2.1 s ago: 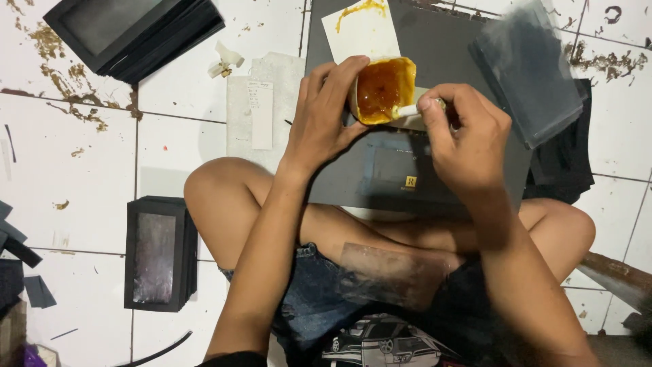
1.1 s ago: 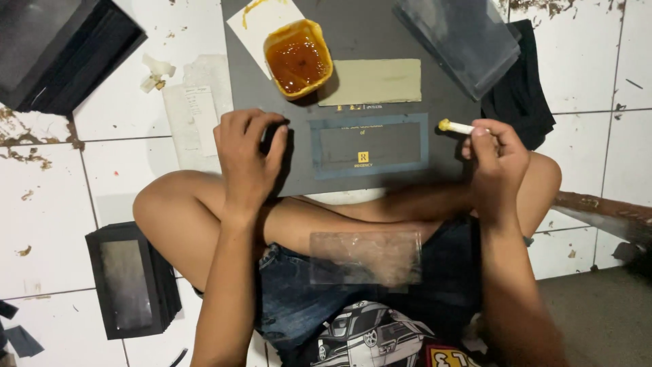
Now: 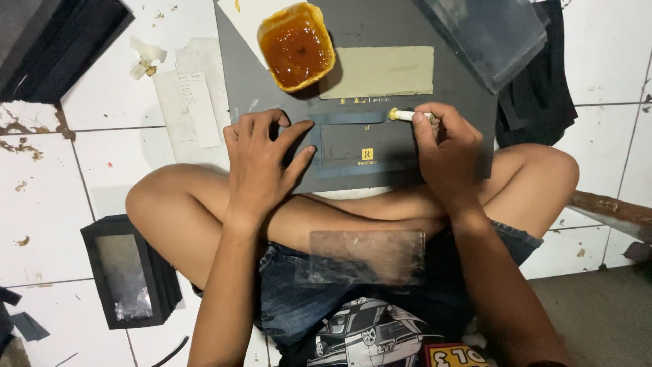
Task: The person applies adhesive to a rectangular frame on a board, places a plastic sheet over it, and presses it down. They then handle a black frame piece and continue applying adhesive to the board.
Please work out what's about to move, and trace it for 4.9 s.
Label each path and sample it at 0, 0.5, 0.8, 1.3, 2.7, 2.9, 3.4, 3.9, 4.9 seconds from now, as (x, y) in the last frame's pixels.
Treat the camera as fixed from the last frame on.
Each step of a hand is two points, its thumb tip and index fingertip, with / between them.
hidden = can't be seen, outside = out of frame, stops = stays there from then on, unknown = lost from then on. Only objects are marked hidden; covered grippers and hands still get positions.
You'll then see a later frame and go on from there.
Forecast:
white glue applicator stick: (410, 116) (407, 117) (438, 109) (453, 81) (429, 119) (414, 120) (374, 119) (339, 122) (336, 127)
right hand: (417, 114)/(417, 113) (418, 114)/(416, 114) (457, 107)/(454, 104) (471, 95)/(470, 81) (448, 115)/(442, 114) (427, 118)/(425, 116) (382, 115)/(379, 115) (344, 117)/(342, 117) (342, 127)/(341, 124)

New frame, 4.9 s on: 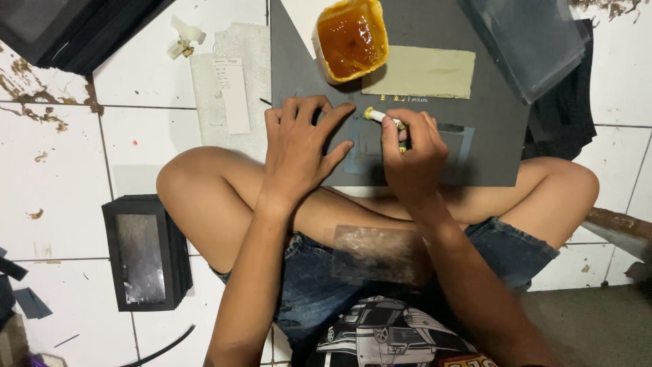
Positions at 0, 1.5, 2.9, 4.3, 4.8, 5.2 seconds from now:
white glue applicator stick: (382, 118) (422, 121) (473, 124) (387, 50) (387, 45) (406, 106)
thin blue-gray rectangular frame: (410, 149) (416, 141) stops
left hand: (347, 143)/(351, 108) (352, 141)/(355, 115) (357, 140)/(358, 115) (356, 143)/(352, 125) (357, 136)/(351, 118) (366, 141)/(358, 123)
right hand: (387, 119)/(388, 116) (426, 126)/(430, 122) (476, 129)/(478, 127) (395, 55)/(398, 43) (397, 39)/(398, 35) (423, 97)/(418, 99)

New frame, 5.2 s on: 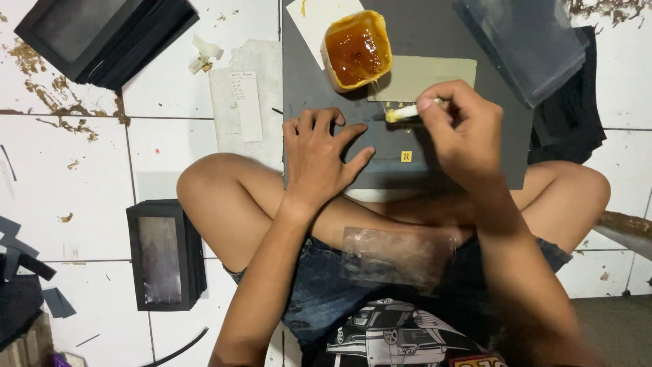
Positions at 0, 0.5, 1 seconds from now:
white glue applicator stick: (407, 112) (408, 125) (386, 118)
left hand: (371, 146)/(362, 129) (363, 109)/(356, 104) (359, 107)/(351, 106)
right hand: (423, 103)/(419, 105) (421, 127)/(419, 118) (390, 122)/(390, 117)

